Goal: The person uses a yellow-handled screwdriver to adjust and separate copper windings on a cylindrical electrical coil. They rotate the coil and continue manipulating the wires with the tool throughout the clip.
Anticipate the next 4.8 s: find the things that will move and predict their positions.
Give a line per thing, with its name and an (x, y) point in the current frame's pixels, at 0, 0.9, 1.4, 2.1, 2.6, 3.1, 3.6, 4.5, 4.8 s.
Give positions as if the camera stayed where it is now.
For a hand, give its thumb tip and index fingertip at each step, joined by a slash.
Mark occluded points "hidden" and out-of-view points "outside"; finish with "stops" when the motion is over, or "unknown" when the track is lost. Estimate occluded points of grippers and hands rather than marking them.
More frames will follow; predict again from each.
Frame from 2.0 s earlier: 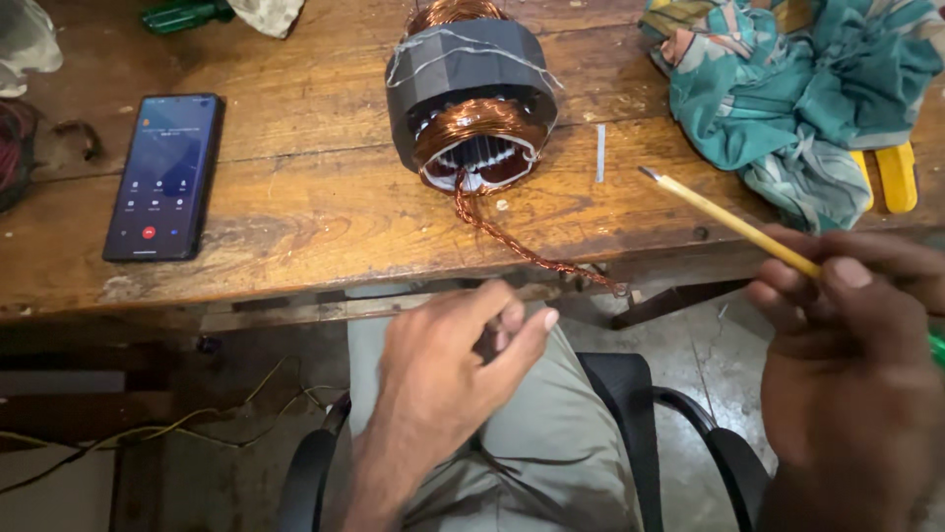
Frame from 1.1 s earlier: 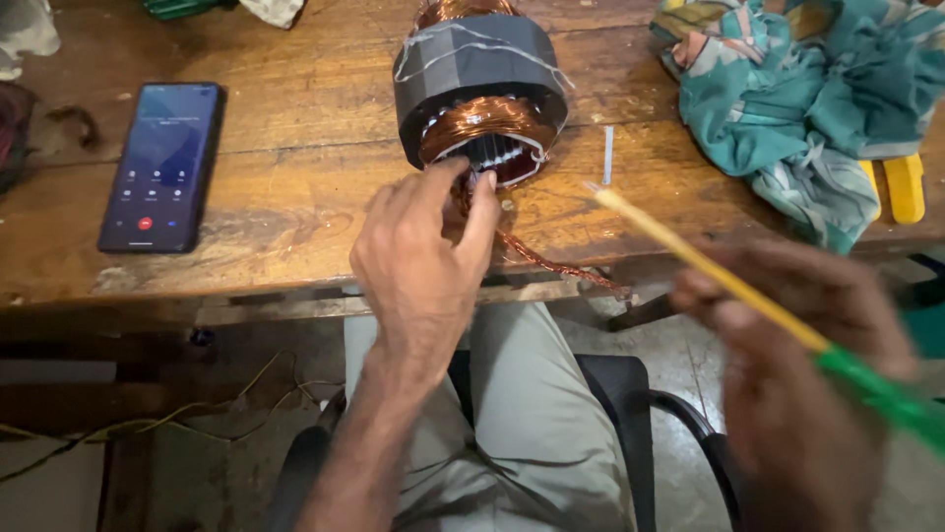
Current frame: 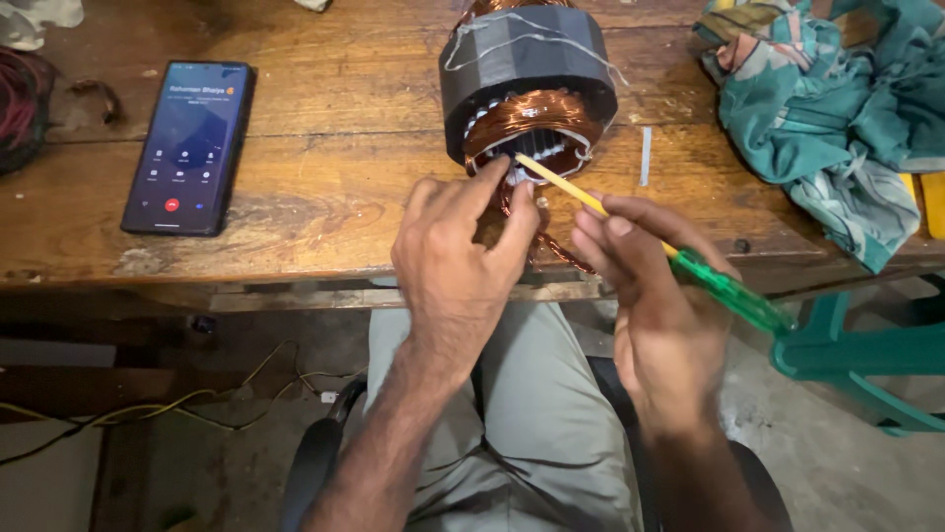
screwdriver with yellow shaft and green handle: (650, 239) (642, 252) (631, 267) (636, 231) (623, 218) (612, 226) (603, 230) (920, 269) (892, 279)
left hand: (527, 194)/(502, 159) (527, 198)/(509, 162) (528, 193)/(507, 159) (524, 193)/(512, 157) (522, 194)/(505, 155) (523, 199)/(505, 156) (518, 197)/(504, 151) (483, 166)/(469, 135) (489, 145)/(466, 129)
right hand: (628, 224)/(618, 204) (622, 240)/(614, 218) (607, 252)/(601, 230) (630, 224)/(621, 197) (627, 202)/(620, 179) (628, 218)/(618, 201) (623, 238)/(620, 221) outside (939, 352)/(907, 318)

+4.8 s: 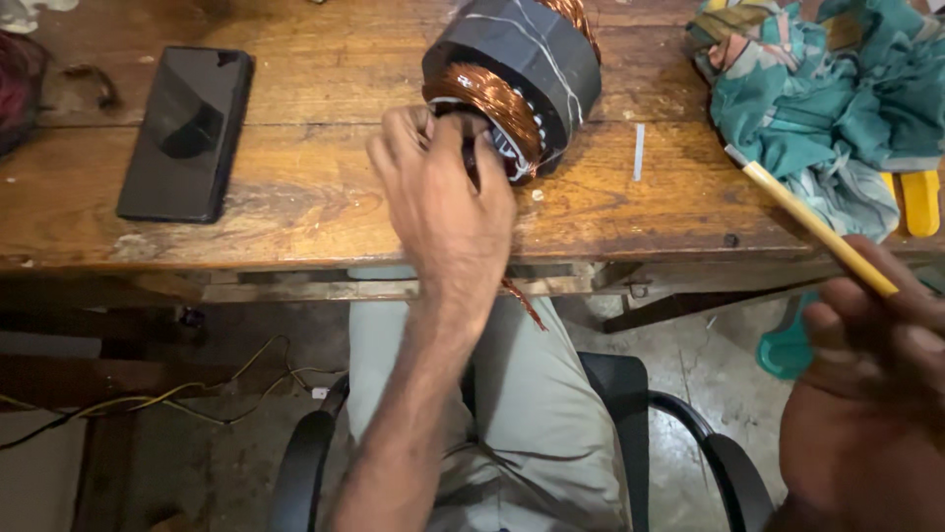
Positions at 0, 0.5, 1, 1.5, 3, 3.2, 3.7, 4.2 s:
screwdriver with yellow shaft and green handle: (874, 278) (886, 271) (903, 263) (828, 159) (876, 327) (883, 328) (915, 307) (941, 324)
left hand: (486, 140)/(463, 125) (508, 177)/(469, 182) (497, 193)/(474, 197) (498, 191)/(487, 192) (457, 244)/(445, 189) (508, 244)/(517, 200) (438, 201)/(425, 191) (434, 240)/(441, 261)
right hand: (918, 348)/(888, 316) (928, 340)/(901, 311) outside/(925, 290) (785, 180)/(775, 172) (936, 324)/(903, 294) (943, 328)/(918, 285) (933, 318)/(932, 278) outside/(941, 306)

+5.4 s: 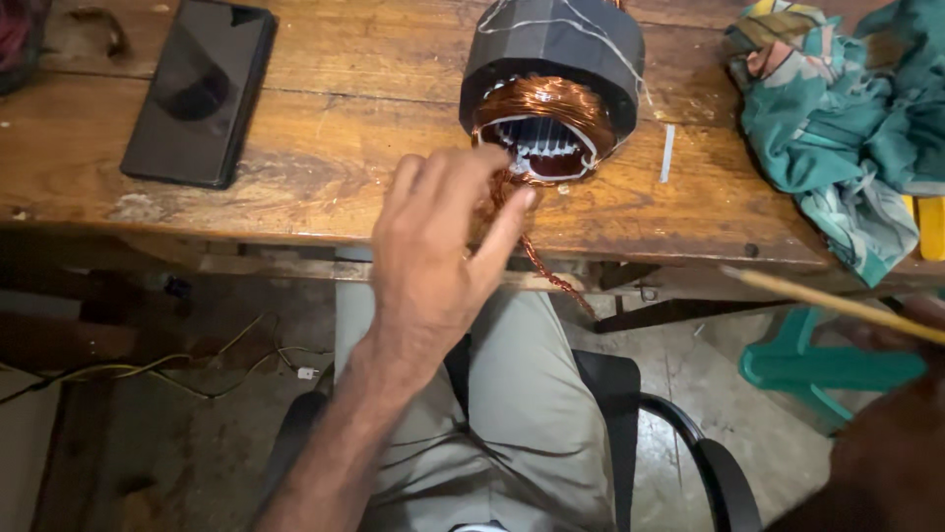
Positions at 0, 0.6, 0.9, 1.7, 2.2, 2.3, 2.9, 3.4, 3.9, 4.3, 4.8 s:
screwdriver with yellow shaft and green handle: (893, 321) (667, 296) (607, 235) (584, 213) (621, 231) (626, 238) (635, 244) (611, 241) (608, 238) (586, 245) (605, 237)
left hand: (523, 202)/(501, 154) (525, 200)/(522, 170) (530, 197)/(526, 162) (532, 196)/(526, 160) (533, 198)/(528, 158) (531, 196)/(527, 155) (517, 197)/(515, 133) (517, 202)/(511, 131) (513, 205)/(504, 134) stops
right hand: (922, 364)/(904, 323) (624, 262)/(648, 246) (581, 214)/(602, 195) (567, 193)/(592, 200) (600, 194)/(621, 202) (607, 209)/(626, 208) (623, 222)/(644, 226) (604, 228)/(622, 230) (599, 234)/(614, 237) (576, 248)/(595, 251) (613, 244)/(622, 247)

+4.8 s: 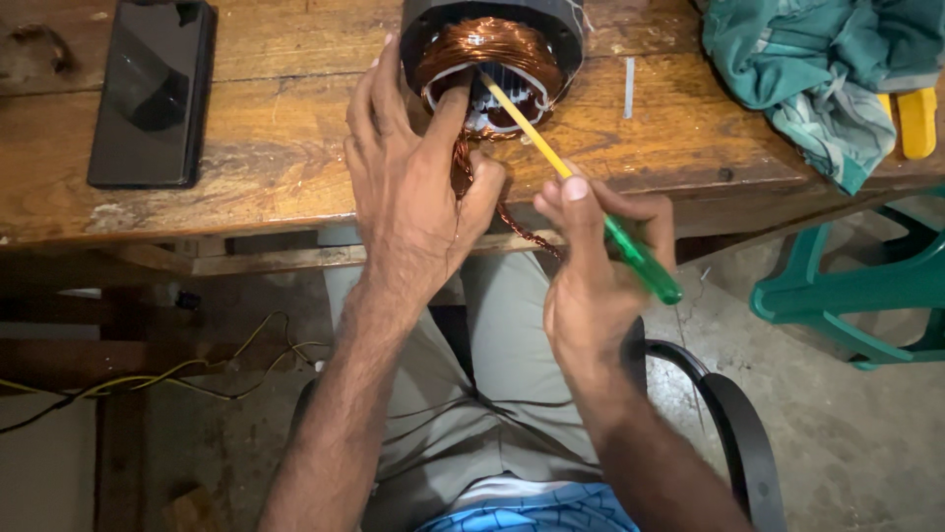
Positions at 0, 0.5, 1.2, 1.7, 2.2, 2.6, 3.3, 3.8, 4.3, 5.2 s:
screwdriver with yellow shaft and green handle: (576, 186) (720, 241) (707, 276) (587, 187) (583, 183) (586, 183) (580, 193) (573, 199) (568, 200) (570, 190)
left hand: (482, 165)/(462, 96) (499, 129)/(467, 100) (474, 124)/(462, 112) (470, 174)/(448, 151) (484, 139)/(467, 91) (482, 133)/(466, 91) (478, 134)/(468, 80) (476, 133)/(462, 88) (469, 142)/(454, 82) (468, 137)/(453, 90)
right hand: (585, 192)/(595, 195) (732, 243)/(777, 254) (689, 252)/(731, 250) (591, 188)/(601, 187) (599, 185)/(610, 184) (608, 186)/(615, 184) (596, 197)/(606, 197) (593, 203)/(600, 200) (586, 206)/(591, 202) (599, 200)/(604, 202)

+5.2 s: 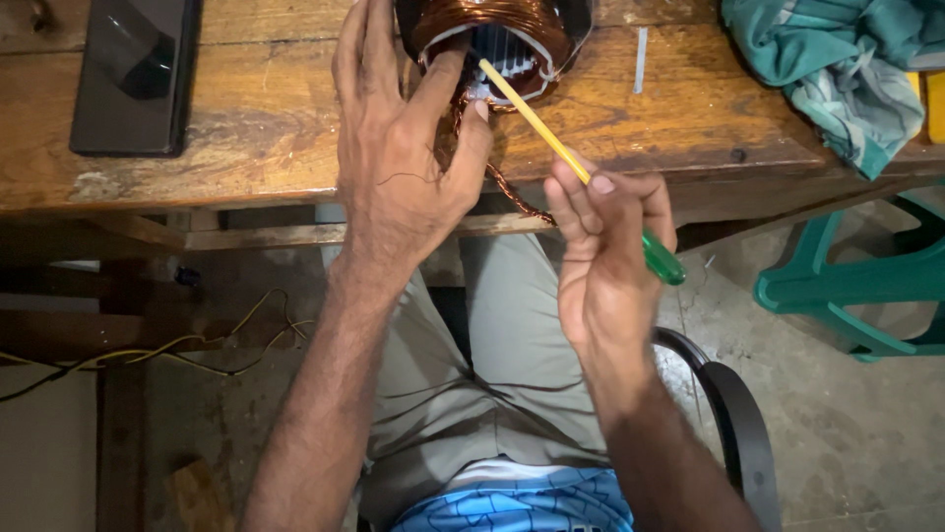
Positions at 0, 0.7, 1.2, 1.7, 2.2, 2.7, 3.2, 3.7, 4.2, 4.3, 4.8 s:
screwdriver with yellow shaft and green handle: (577, 170) (574, 159) (580, 165) (617, 186) (583, 157) (594, 174) (589, 209) (660, 201) (623, 181) (600, 172) (602, 157)
cylindrical motor stator with copper windings: (493, 22) (490, 21) (493, 12) outside (497, 5) outside outside outside outside stops
left hand: (473, 111)/(458, 60) (472, 110)/(463, 50) (470, 114)/(459, 58) (467, 114)/(462, 63) (460, 106)/(429, 115) (468, 119)/(441, 76) (460, 157)/(449, 90) (462, 144)/(450, 84) (488, 133)/(451, 136) (487, 157)/(459, 155) (422, 189)/(400, 167)
right hand: (608, 181)/(613, 183) (603, 172)/(607, 175) (612, 176)/(619, 176) (642, 191)/(655, 191) (605, 160)/(615, 160) (625, 186)/(638, 181) (603, 216)/(617, 215) (694, 214)/(702, 211) (621, 197)/(649, 186) (596, 180)/(622, 170) (611, 159)/(627, 156)

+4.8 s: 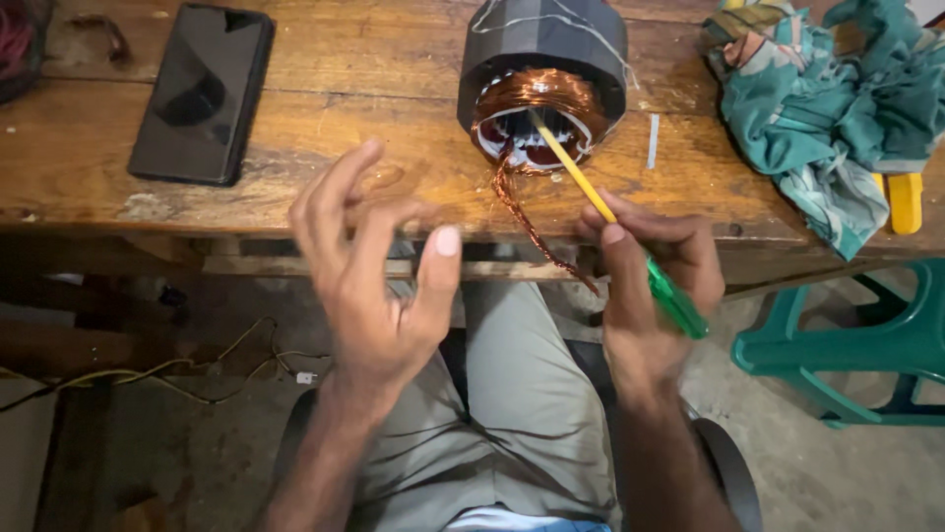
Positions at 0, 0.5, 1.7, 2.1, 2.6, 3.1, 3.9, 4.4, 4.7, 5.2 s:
screwdriver with yellow shaft and green handle: (613, 222) (624, 219) (809, 287) (793, 288) (805, 255) (827, 256) (609, 211) (640, 216) (611, 258) (788, 250)
cylindrical motor stator with copper windings: (542, 71) (537, 76) (530, 99) (535, 87) (535, 87) (535, 87) (532, 82) stops
left hand: (453, 237)/(432, 214) (514, 191)/(504, 124) (462, 176)/(456, 148) (454, 193)/(452, 178) (390, 267)/(385, 248) (429, 280)/(385, 231) (517, 189)/(490, 126) (514, 193)/(507, 124) (513, 186)/(510, 156) (490, 177)/(479, 157)
right hand: (621, 224)/(634, 222) (642, 223)/(654, 226) (818, 303)/(831, 283) (813, 303)/(822, 275) (821, 266)/(811, 255) (845, 271)/(822, 254) (602, 213)/(618, 206) (650, 230)/(666, 220) (618, 266)/(632, 259) (804, 268)/(821, 268)

